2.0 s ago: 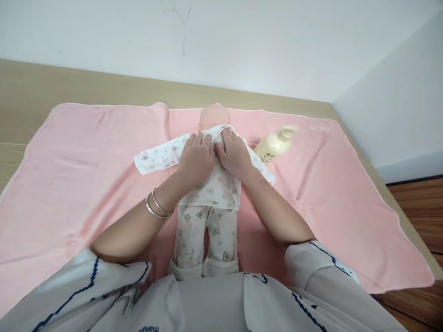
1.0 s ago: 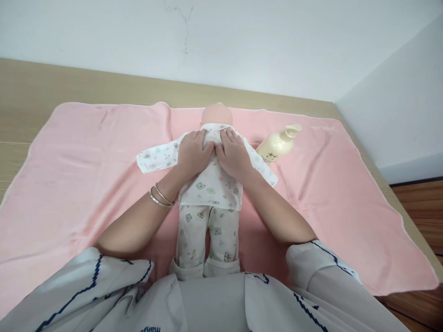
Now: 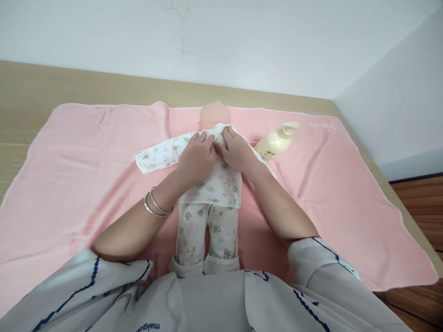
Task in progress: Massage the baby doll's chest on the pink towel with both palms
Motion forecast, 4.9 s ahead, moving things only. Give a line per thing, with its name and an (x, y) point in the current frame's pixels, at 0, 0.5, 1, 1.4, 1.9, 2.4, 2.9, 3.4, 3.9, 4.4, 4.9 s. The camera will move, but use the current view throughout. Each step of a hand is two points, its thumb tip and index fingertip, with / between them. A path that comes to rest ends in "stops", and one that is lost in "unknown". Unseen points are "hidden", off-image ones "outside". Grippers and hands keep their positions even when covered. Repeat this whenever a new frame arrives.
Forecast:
right hand: (215, 141)/(220, 129) (214, 146)/(211, 135) (216, 141)/(221, 129) (215, 146)/(217, 145) (218, 137)/(222, 130) (212, 148)/(210, 139) (216, 140)/(221, 127) (218, 139)/(221, 134) (213, 145)/(212, 134) (216, 140)/(223, 126) (214, 145)/(215, 134)

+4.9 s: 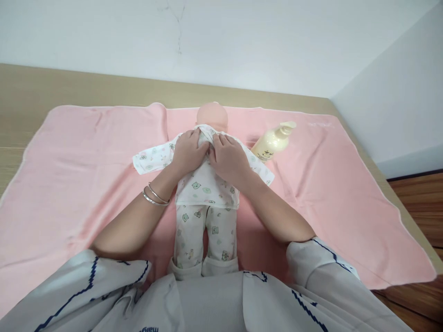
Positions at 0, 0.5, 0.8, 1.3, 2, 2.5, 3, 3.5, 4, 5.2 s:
left hand: (203, 141)/(204, 137) (203, 140)/(203, 134) (204, 140)/(205, 134) (206, 146)/(206, 137) (211, 148)/(209, 136) (204, 139)/(209, 138) (205, 140)/(203, 132) (203, 138)/(205, 131) (192, 127)/(199, 120) (180, 109)/(183, 103)
right hand: (211, 146)/(212, 135) (212, 143)/(218, 127) (212, 143)/(217, 127) (211, 143)/(217, 129) (217, 139)/(221, 129) (210, 150)/(211, 135) (216, 140)/(221, 128) (211, 143)/(216, 128) (205, 147)/(205, 130) (203, 153)/(196, 132)

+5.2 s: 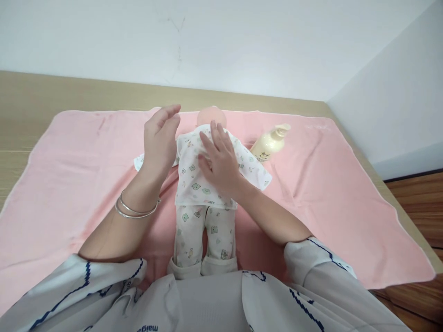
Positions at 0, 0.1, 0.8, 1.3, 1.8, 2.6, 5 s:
left hand: (180, 113)/(183, 107) (181, 116)/(186, 109) (234, 119)/(246, 123) (246, 113)/(272, 113) (225, 117)/(246, 121) (173, 109)/(222, 97) unknown
right hand: (203, 154)/(196, 134) (198, 160)/(194, 142) (270, 102)/(269, 89) (258, 106)/(251, 112) (254, 107)/(248, 121) (148, 213)/(167, 141) (166, 267)/(148, 153)

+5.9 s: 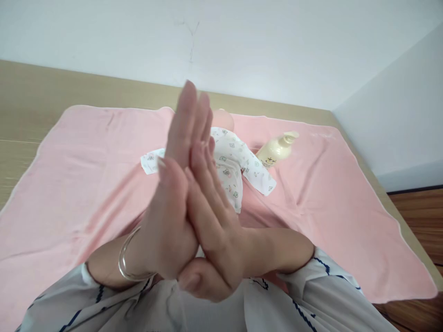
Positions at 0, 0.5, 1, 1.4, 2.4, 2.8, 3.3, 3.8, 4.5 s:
left hand: (189, 166)/(217, 92) (199, 133)/(202, 127) (206, 143)/(211, 137) (206, 141)/(211, 136) (211, 147)/(215, 155) (208, 144)/(210, 148) (214, 154)/(215, 146) (205, 143)/(211, 147) (211, 145)/(211, 137)
right hand: (155, 274)/(166, 166) (218, 150)/(205, 134) (216, 149)/(222, 133) (214, 151)/(213, 136) (218, 150)/(227, 138) (216, 156)/(219, 145) (220, 147)/(228, 134) (215, 155)/(218, 143) (220, 146)/(227, 134)

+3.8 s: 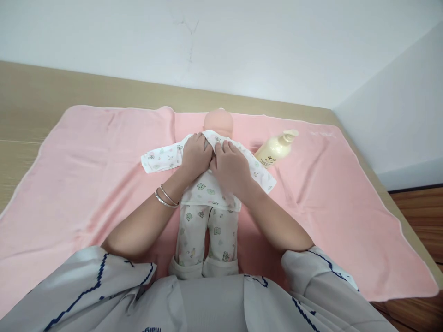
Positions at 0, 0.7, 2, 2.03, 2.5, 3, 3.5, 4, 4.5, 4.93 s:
left hand: (205, 142)/(211, 146) (211, 144)/(211, 137) (211, 149)/(213, 156) (211, 149)/(212, 157) (207, 147)/(208, 152) (213, 151)/(216, 148) (205, 140)/(209, 148) (208, 141)/(209, 138) (208, 141)/(209, 137) (211, 148)/(213, 145)
right hand: (214, 154)/(217, 142) (220, 145)/(227, 133) (220, 144)/(226, 136) (220, 145)/(226, 136) (214, 155)/(216, 143) unknown

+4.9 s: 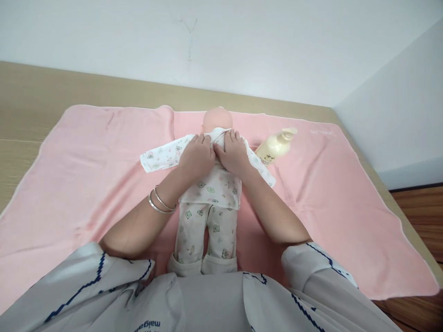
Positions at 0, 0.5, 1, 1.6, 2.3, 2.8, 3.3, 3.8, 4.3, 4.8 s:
left hand: (210, 146)/(213, 144) (204, 141)/(208, 146) (214, 149)/(215, 142) (208, 140)/(209, 146) (211, 144)/(211, 137) (209, 145)/(215, 153) unknown
right hand: (217, 143)/(227, 131) (215, 152)/(215, 142) (220, 141)/(223, 135) (218, 151)/(216, 141) (218, 144)/(227, 131) (216, 151)/(221, 136) (218, 145)/(221, 137) (216, 147)/(225, 134) (213, 154)/(215, 134) (222, 141)/(223, 123)

